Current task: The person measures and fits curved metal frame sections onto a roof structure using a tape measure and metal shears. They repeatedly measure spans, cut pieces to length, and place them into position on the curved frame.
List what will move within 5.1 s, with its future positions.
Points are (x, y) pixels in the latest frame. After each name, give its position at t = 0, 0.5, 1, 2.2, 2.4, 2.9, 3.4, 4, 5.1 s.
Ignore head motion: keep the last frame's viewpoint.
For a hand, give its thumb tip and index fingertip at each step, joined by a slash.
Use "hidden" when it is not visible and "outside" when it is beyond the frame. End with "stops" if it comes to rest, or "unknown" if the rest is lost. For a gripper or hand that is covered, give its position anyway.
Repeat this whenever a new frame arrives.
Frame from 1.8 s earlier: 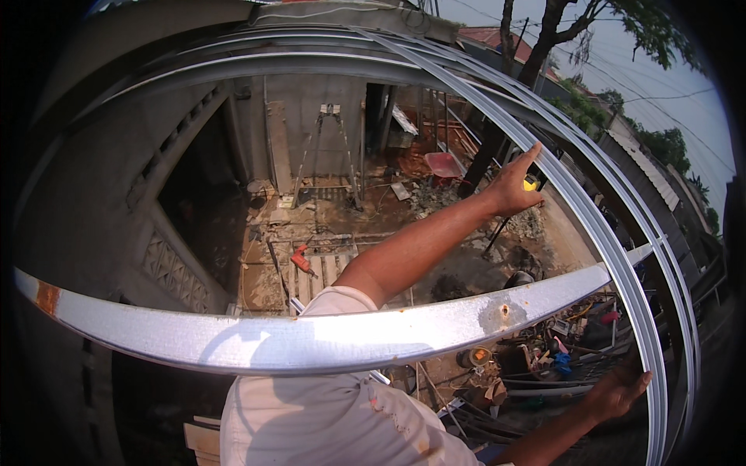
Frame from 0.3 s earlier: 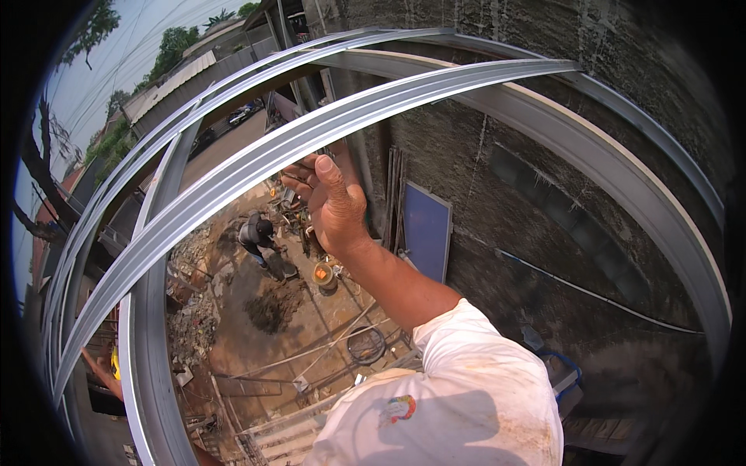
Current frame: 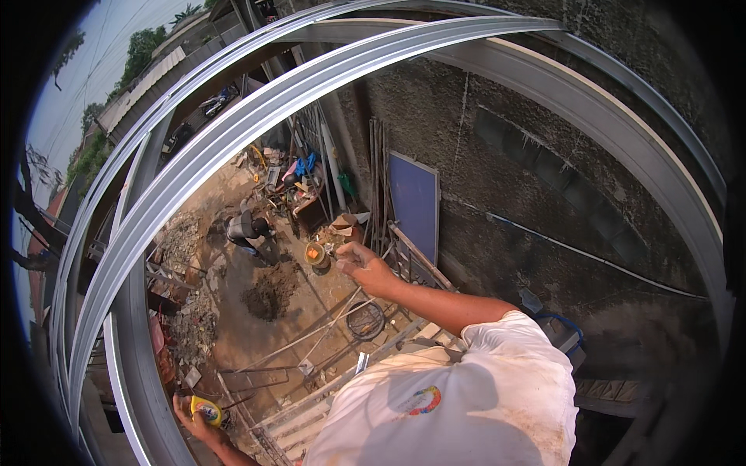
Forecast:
yellow tape measure: (206, 410) (300, 415) (333, 392) (374, 409) (384, 408) (393, 406) (389, 418) (381, 414) (381, 414)
left hand: (196, 411)/(177, 397) (289, 408)/(285, 399) (337, 375)/(335, 368) (379, 409)/(371, 405) (388, 407)/(378, 408) (396, 403)/(382, 414) (393, 413)/(382, 426) (380, 420)/(365, 418) (368, 412)/(356, 404)
right hand: (338, 268)/(339, 255) (431, 351)/(434, 345) (440, 376)/(443, 378) (477, 354)/(478, 350) (490, 338)/(496, 342) (483, 334)/(492, 340) (490, 330)/(496, 338) (526, 380)/(528, 379) (467, 398)/(466, 400)

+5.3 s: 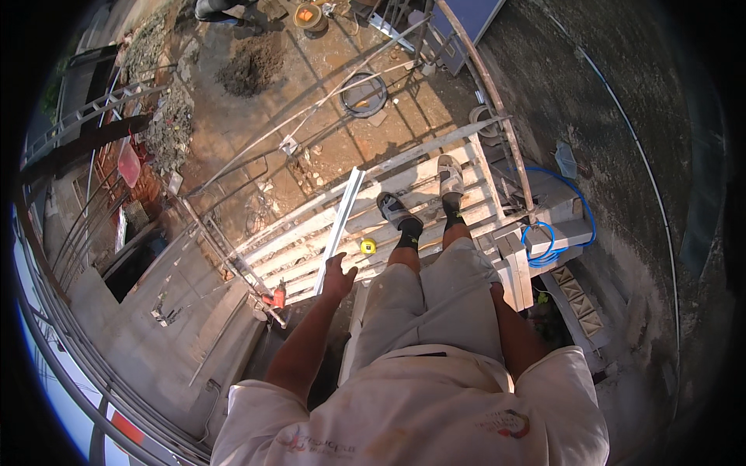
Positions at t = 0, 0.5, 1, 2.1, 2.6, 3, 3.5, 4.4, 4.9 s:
dark green pencil: hidden hidden hidden hidden (502, 240) (700, 134) hidden hidden hidden
left hand: (355, 269)/(342, 252) (357, 266)/(347, 252) (354, 256)/(345, 243) (263, 257)/(251, 250) (411, 168)/(447, 111) unknown
right hand: (468, 273)/(465, 272) (460, 264)/(456, 262) (471, 278)/(466, 276) (480, 289)/(479, 286) (485, 250)/(490, 238) (694, 165)/(691, 134) unknown

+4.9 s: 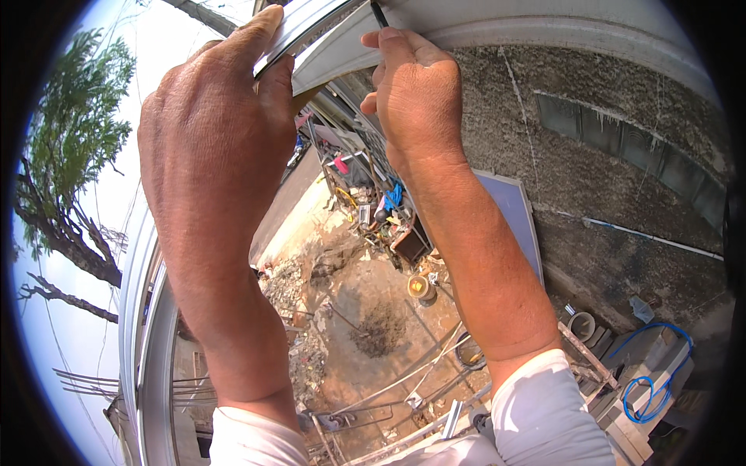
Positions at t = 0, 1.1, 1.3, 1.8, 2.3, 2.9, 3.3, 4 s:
dark green pencil: (380, 16) (406, 31) (406, 34) (410, 19) (408, 31) (383, 27) (379, 23) (413, 88)
long ribbed metal batten: (140, 256) (174, 239) (171, 232) (171, 234) (168, 227) (164, 234) (148, 247) (156, 250)
short ribbed metal batten: (312, 17) (338, 6) (346, 4) (339, 5) (339, 5) (327, 12) (315, 16) (330, 5)
left hand: (285, 55)/(281, 14) (273, 90)/(262, 57) (292, 94)/(269, 55) (288, 95)/(267, 56) (278, 89)/(262, 63) (283, 87)/(262, 47) (267, 77)/(260, 36) (296, 79)/(265, 41)
right hand: (391, 32)/(368, 43) (408, 45)/(396, 57) (408, 49)/(403, 54) (403, 38)/(395, 48) (397, 53)/(396, 58) (382, 41)/(384, 55) (378, 42)/(381, 54) (397, 101)/(396, 111)

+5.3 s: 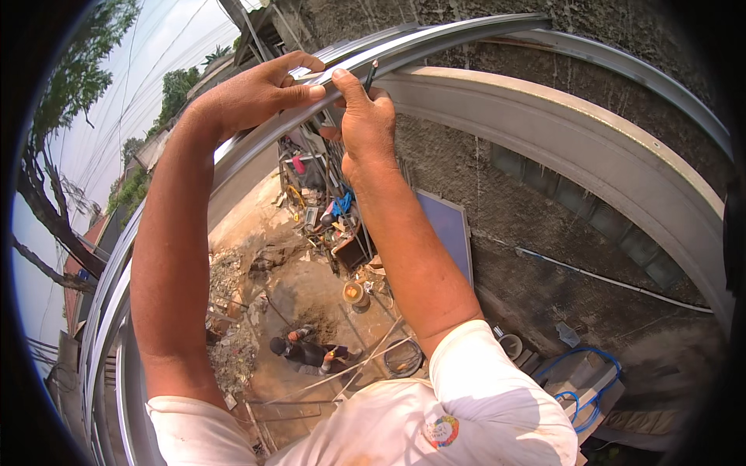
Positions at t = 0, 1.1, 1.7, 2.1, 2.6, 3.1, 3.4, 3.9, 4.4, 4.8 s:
dark green pencil: (369, 78) (370, 130) hidden hidden hidden hidden hidden hidden hidden hidden
long ribbed metal batten: (227, 154) (193, 208) (159, 241) hidden hidden hidden hidden hidden hidden hidden
short ribbed metal batten: (390, 56) (392, 92) (416, 168) (400, 284) (384, 363) (348, 392) (337, 426) outside outside (415, 457)
yellow-handled metal shears: hidden hidden hidden hidden hidden hidden hidden (356, 378) (366, 375) (370, 368)
left hand: (328, 91)/(320, 71) (238, 177)/(255, 118) (440, 177)/(380, 103) (418, 318)/(397, 257) (337, 426)/(330, 401) (332, 451)/(323, 434) (342, 465)/(332, 453) outside outside outside
right hand: (340, 73)/(348, 83) (329, 138)/(314, 135) (322, 305)/(335, 255) (401, 354)/(408, 334) (472, 424)/(471, 424) (479, 444)/(480, 440) (490, 423)/(493, 424) (460, 370)/(466, 367) (387, 378)/(392, 364) (393, 366)/(395, 361)

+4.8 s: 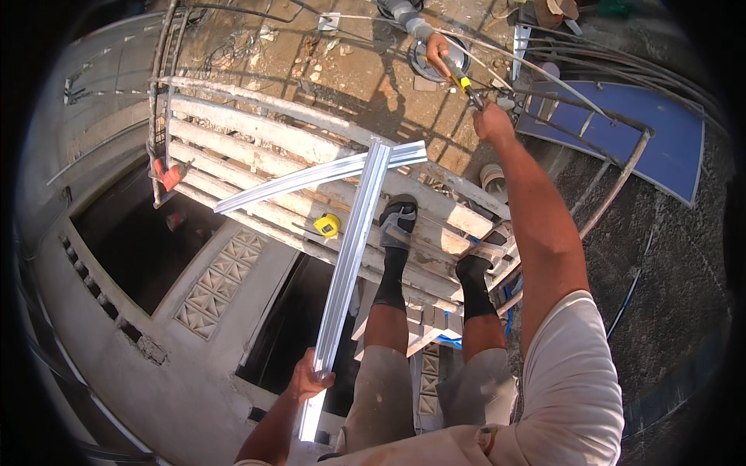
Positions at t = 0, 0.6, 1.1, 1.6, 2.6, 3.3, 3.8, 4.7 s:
short ribbed metal batten: (344, 280) (509, 243) (587, 272) (651, 308) hidden hidden hidden outside
yellow-handled metal shears: (467, 89) (560, 382) (580, 374) (624, 382) (641, 399) outside outside hidden
left hand: (333, 375)/(322, 355) (450, 335)/(480, 270) (493, 379)/(525, 303) (528, 421)/(592, 359) unknown
right hand: (477, 113)/(484, 109) (547, 317)/(542, 308) (576, 375)/(609, 361) (561, 368)/(562, 332) (577, 389)/(606, 347) (562, 439)/(576, 421) outside/(547, 450) (628, 460)/(635, 445)

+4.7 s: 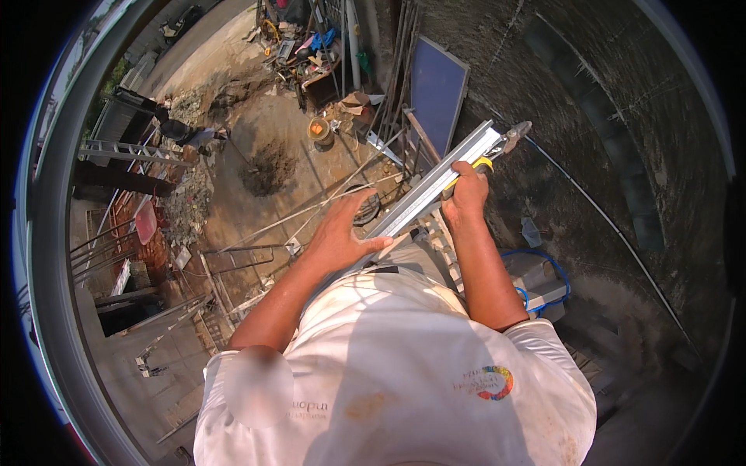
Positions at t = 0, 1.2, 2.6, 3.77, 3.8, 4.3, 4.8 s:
short ribbed metal batten: (379, 235) (295, 194) (292, 203) stops
yellow-handled metal shears: (490, 155) (407, 188) (406, 200) (410, 199) (410, 199) stops
left hand: (384, 226)/(370, 192) (334, 173)/(317, 166) (336, 182)/(314, 171) (345, 177)/(327, 162) (345, 176)/(328, 162) (344, 179)/(327, 166) (350, 183)/(333, 170)
right hand: (455, 163)/(458, 158) (423, 232)/(416, 199) (415, 240)/(416, 206) (412, 238)/(414, 220) (412, 238)/(414, 220) (406, 239)/(408, 224) (410, 245)/(406, 225)

